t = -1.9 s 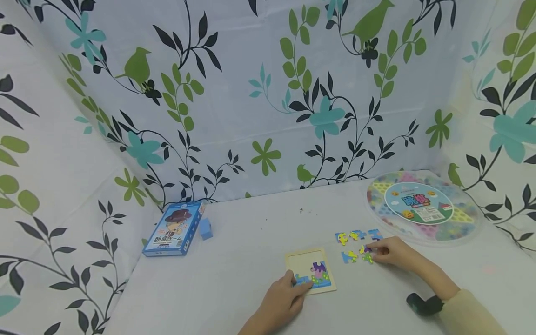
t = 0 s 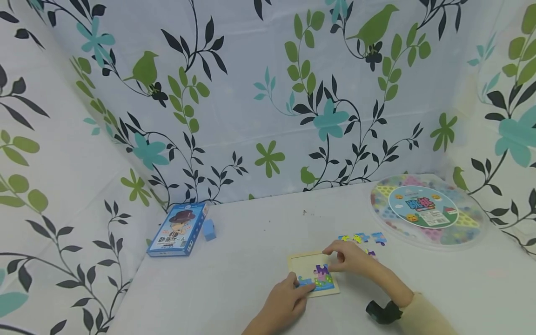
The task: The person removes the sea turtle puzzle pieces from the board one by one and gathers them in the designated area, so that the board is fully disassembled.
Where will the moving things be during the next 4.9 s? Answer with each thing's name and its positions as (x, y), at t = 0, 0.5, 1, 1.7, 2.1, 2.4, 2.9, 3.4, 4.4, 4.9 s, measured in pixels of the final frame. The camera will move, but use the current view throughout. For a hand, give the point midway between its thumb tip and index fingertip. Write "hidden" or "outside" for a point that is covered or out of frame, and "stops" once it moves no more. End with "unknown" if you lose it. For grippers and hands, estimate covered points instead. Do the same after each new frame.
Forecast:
right hand: (321, 259) (317, 268) (316, 272) (317, 272) (318, 265) stops

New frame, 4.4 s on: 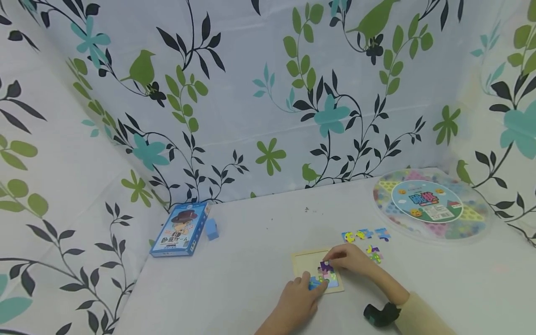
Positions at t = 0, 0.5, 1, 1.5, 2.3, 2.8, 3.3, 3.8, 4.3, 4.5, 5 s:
purple puzzle piece: (326, 267) (325, 266) (326, 267) (330, 244) (334, 265) (338, 261) (367, 248) (392, 244) (394, 251) stops
left hand: (318, 290) (317, 291) (318, 288) (320, 286) (318, 287) (318, 286) (316, 288) (307, 287) (305, 290) (304, 290) (299, 290)
right hand: (322, 261) (321, 260) (322, 262) (325, 242) (328, 260) (333, 260) (362, 249) (387, 245) stops

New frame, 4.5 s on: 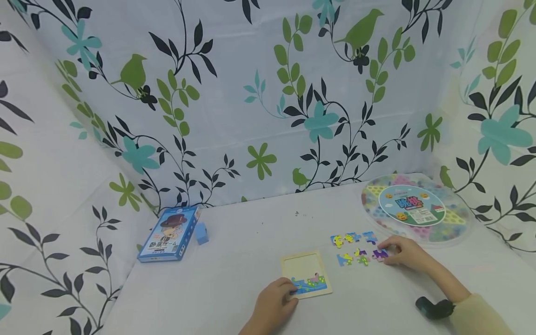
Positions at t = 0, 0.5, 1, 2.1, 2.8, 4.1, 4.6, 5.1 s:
right hand: (374, 253) (373, 251) (332, 244) (291, 285) stops

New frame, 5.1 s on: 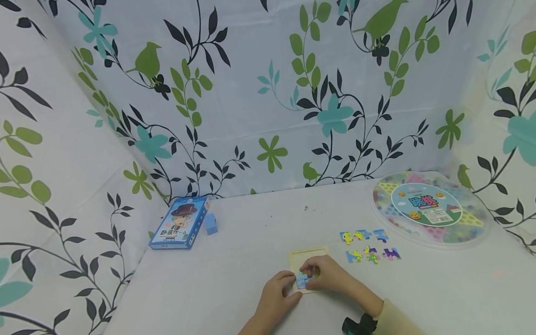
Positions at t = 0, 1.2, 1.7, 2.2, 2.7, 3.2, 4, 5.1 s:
blue corner puzzle piece: (302, 281) (303, 280) (306, 278) (307, 278) (307, 276) (306, 274) (307, 273) (361, 261)
right hand: (299, 278) (298, 280) (300, 279) (301, 278) (300, 277) (300, 276) (302, 272) (352, 260)

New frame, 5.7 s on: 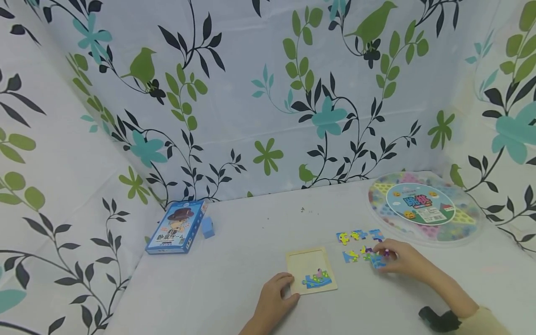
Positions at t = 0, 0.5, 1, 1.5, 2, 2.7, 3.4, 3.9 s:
blue corner puzzle piece: (378, 262) (366, 270) (359, 275) stops
right hand: (369, 260) (359, 268) (351, 275) (349, 275) (332, 267) (309, 276) (307, 279) (307, 280)

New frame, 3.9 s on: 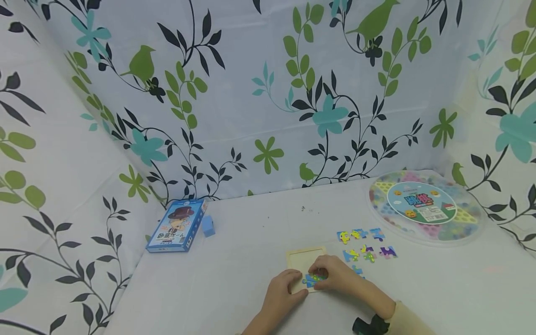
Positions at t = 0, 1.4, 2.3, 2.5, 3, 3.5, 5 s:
blue and green puzzle piece: (312, 280) (323, 275) (372, 266) (377, 269) (378, 273) stops
right hand: (307, 280) (315, 274) (365, 265) (369, 270) (371, 274) (367, 267) (319, 276)

